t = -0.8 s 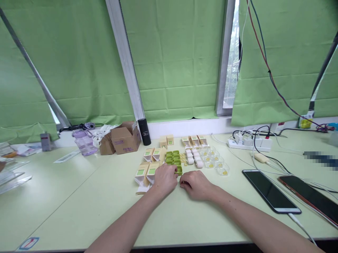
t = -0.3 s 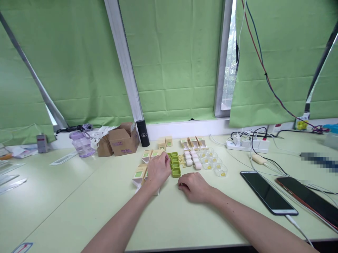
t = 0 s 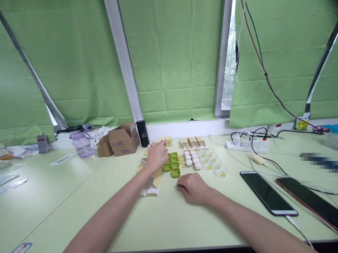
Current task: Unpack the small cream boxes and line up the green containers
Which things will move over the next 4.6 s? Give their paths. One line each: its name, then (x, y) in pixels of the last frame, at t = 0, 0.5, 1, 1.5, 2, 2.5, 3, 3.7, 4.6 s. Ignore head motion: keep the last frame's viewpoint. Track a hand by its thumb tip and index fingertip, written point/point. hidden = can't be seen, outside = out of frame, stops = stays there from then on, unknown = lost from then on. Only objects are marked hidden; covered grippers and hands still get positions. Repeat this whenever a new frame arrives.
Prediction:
small cream box with green label: (169, 142) (169, 142) (169, 142) (174, 143) (186, 161) (188, 177) (187, 179) (188, 178) (180, 167)
left hand: (166, 150)/(166, 147) (167, 146)/(166, 138) (169, 147)/(169, 139) (174, 143)/(174, 137) (184, 166)/(185, 156) (184, 179)/(184, 167) (177, 177)/(180, 167) (186, 185)/(183, 172) (179, 173)/(183, 170)
right hand: (183, 188)/(183, 191) (180, 192)/(182, 191) (179, 198)/(181, 197) (182, 191)/(183, 191) (200, 161)/(199, 157) (198, 180)/(189, 165) (199, 172)/(191, 163) (198, 165)/(193, 158) (191, 174)/(190, 160)

